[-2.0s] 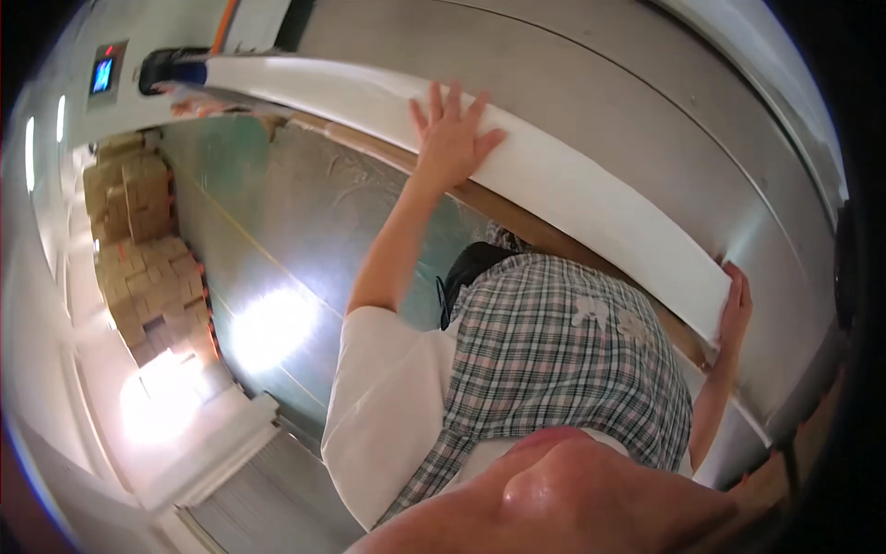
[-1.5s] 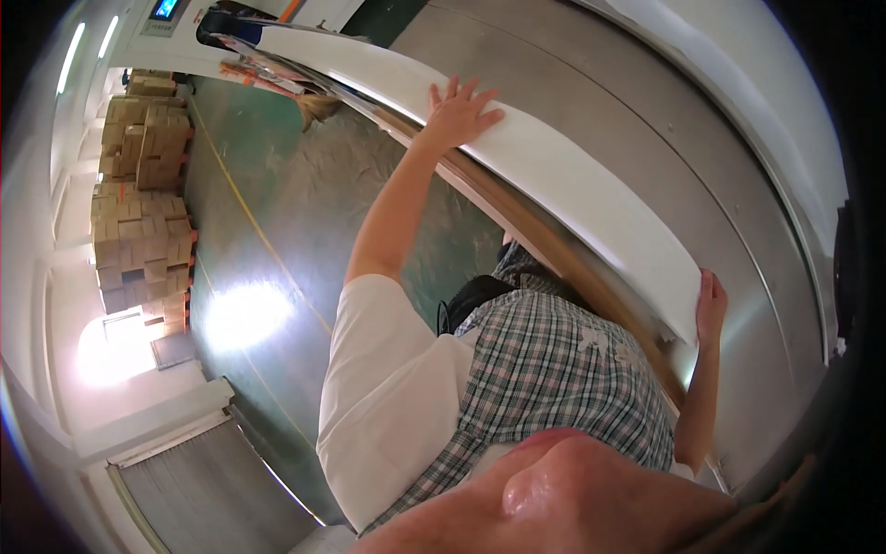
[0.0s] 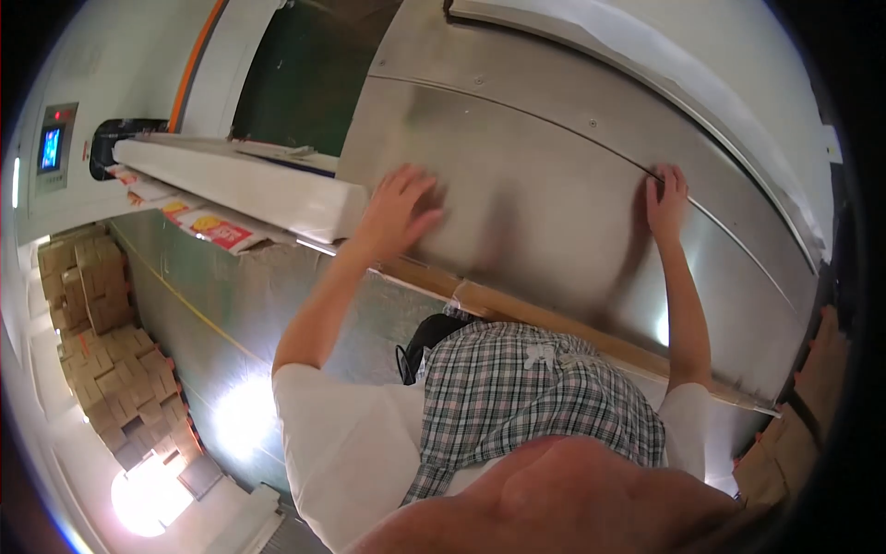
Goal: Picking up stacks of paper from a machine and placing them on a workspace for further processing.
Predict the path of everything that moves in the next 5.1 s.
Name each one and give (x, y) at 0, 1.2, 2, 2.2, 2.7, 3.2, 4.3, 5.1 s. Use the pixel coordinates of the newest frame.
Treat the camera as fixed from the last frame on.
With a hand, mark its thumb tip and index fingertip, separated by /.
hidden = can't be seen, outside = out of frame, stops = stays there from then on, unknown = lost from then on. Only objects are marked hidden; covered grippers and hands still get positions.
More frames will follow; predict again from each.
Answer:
long white paper stack: hidden (605, 33) (642, 51) (660, 67) (702, 104) (728, 126) (708, 253) (666, 277)
left hand: (432, 207)/(430, 172) outside (563, 28)/outside (563, 37)/outside (500, 26)/outside (460, 15)/outside (476, 114)/(484, 78) (436, 157)/(445, 144)
right hand: (646, 180)/(654, 164) (660, 194)/(668, 171) (671, 102)/(672, 88) (605, 11)/outside (773, 161)/(777, 148) (813, 246)/(818, 213) (787, 335)/(795, 322) (772, 346)/(768, 326)

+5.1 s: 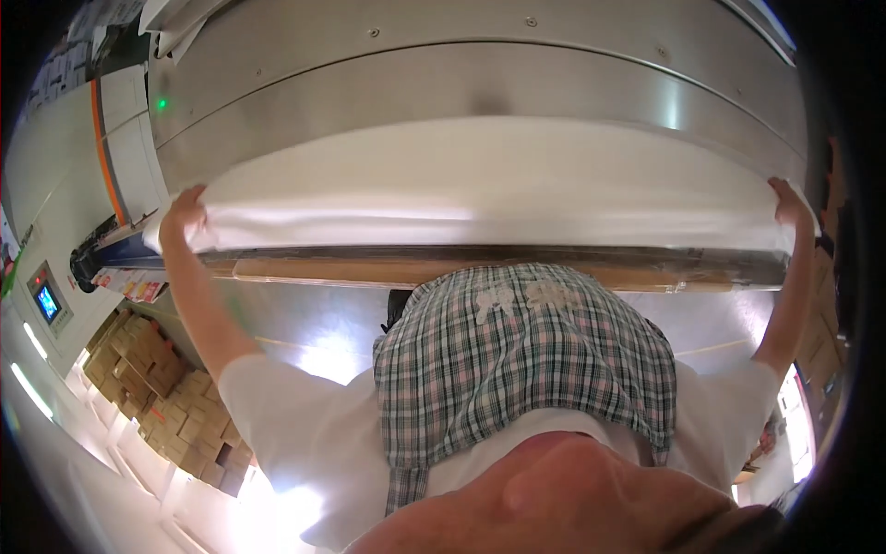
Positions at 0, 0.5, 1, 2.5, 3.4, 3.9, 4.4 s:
long white paper stack: (491, 180) (488, 148) (416, 165) (426, 150) (495, 105) (506, 136) (340, 206)
left hand: (199, 217)/(208, 195) (233, 161)/(237, 138) (370, 183)/(356, 157) (178, 210)/(179, 214) (258, 160)/(250, 152) (264, 162)/(257, 156) (250, 208)/(226, 191)
right hand: (778, 213)/(765, 182) (766, 165)/(759, 131) (629, 141)/(629, 130) (680, 161)/(683, 139) (802, 166)/(803, 171) (761, 111)/(760, 105) (672, 162)/(668, 132)

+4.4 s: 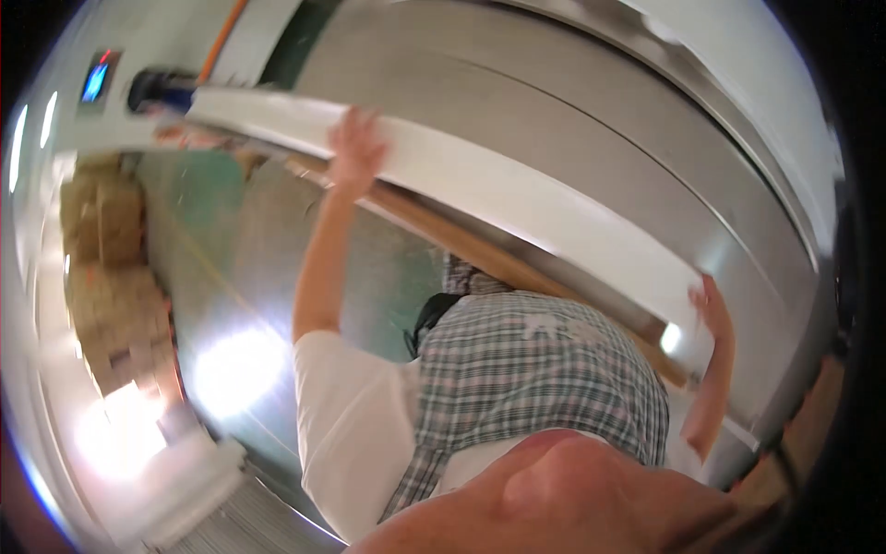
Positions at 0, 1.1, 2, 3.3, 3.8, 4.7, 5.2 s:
long white paper stack: (478, 184) (217, 99) (217, 99) (217, 99) hidden hidden hidden
long white paper stack: hidden hidden outside outside outside (670, 36) (654, 35)
left hand: (380, 138)/(370, 110) (378, 167)/(380, 146) outside outside outside outside outside
right hand: (694, 295)/(698, 274) (539, 88)/(544, 89) (563, 97)/(566, 99) (559, 93)/(562, 96) outside (790, 167)/(784, 119) (811, 202)/(819, 175)

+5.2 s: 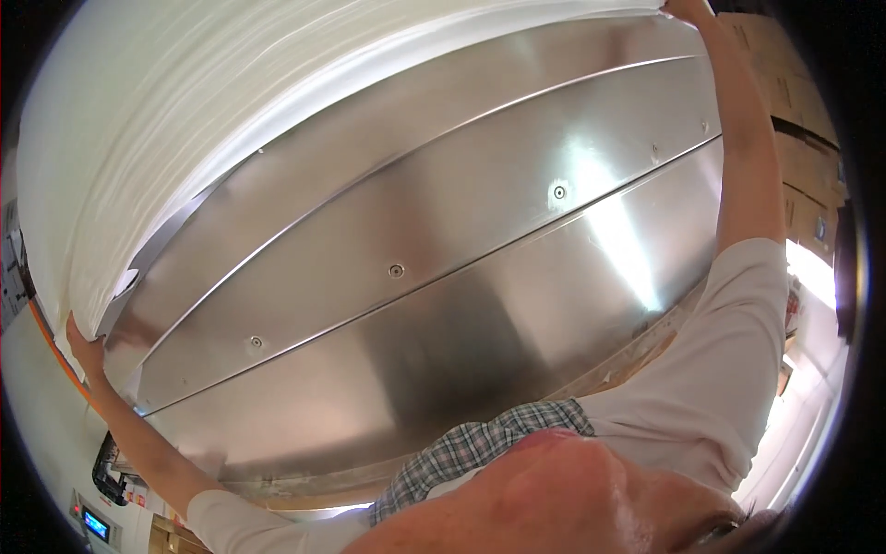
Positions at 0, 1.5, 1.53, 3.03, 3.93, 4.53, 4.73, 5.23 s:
long white paper stack: (263, 83) (410, 389) (412, 390) (331, 393) (283, 433) (338, 392) (361, 384) (413, 351)
left hand: (97, 333)/(72, 306) (219, 473)/(196, 466) (218, 474)/(194, 465) (284, 445)/(273, 438) (150, 468)/(146, 461) (180, 454)/(183, 452) (180, 471)/(180, 467) (195, 456)/(190, 447)
right hand: (655, 7)/outside (699, 232)/(700, 212) (701, 232)/(701, 211) (450, 441)/(444, 456) (321, 468)/(302, 477) (532, 363)/(524, 358) (660, 248)/(665, 234) (728, 208)/(734, 205)

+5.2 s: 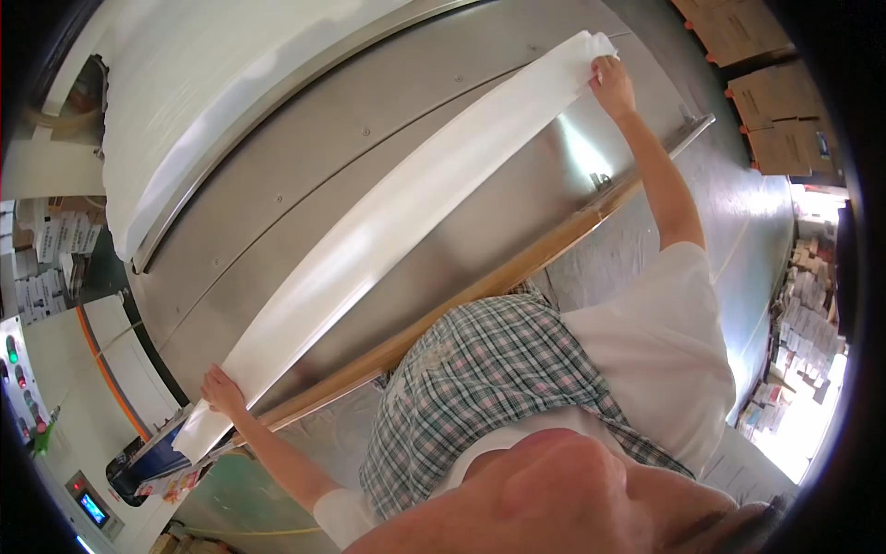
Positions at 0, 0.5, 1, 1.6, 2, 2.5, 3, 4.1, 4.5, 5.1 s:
long white paper stack: (395, 211) (398, 202) (414, 285) (418, 340) (410, 325) (378, 326) (301, 350) (196, 421) (188, 424) (182, 428)
right hand: (595, 72)/(595, 65) (582, 56)/(583, 54) (566, 111)/(569, 104) (436, 234)/(438, 230) (435, 240)/(447, 236) (516, 170)/(521, 178) (484, 219)/(467, 198) (276, 364)/(286, 339) (250, 381)/(264, 358) (250, 341)/(249, 332)

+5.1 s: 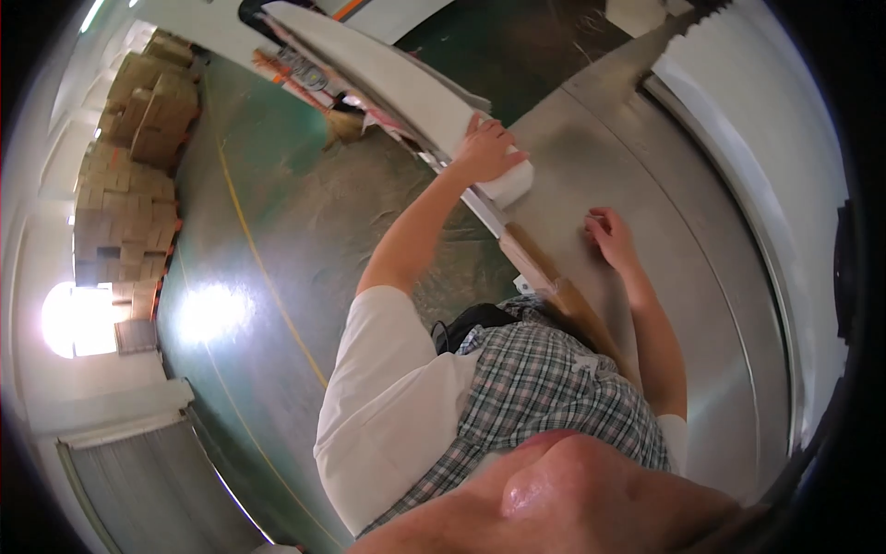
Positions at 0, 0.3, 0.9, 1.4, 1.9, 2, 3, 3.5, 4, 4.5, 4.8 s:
long white paper stack: (395, 83) (322, 12) (322, 12) (322, 12) (322, 12) (322, 12) hidden hidden hidden hidden hidden
long white paper stack: hidden hidden hidden (723, 146) (723, 146) (722, 152) (754, 206) (768, 245) (775, 259) (772, 275) (734, 300)
left hand: (524, 160)/(514, 146) (484, 128)/(478, 124) (619, 101)/(613, 96) (633, 32)/(631, 33) (628, 31)/(631, 36) (640, 45)/(634, 40) (689, 141)/(706, 114) (648, 103)/(665, 78) (619, 76)/(641, 61) (648, 76)/(664, 60) (661, 97)/(676, 80)
right hand: (592, 221)/(594, 214) (686, 262)/(685, 259) (709, 303)/(721, 299) (706, 309)/(717, 304) (706, 308)/(718, 302) (706, 308)/(718, 302) (734, 142)/(742, 136) (796, 333)/(806, 316) (797, 404)/(814, 382) (802, 421)/(814, 419) (773, 462)/(784, 451)

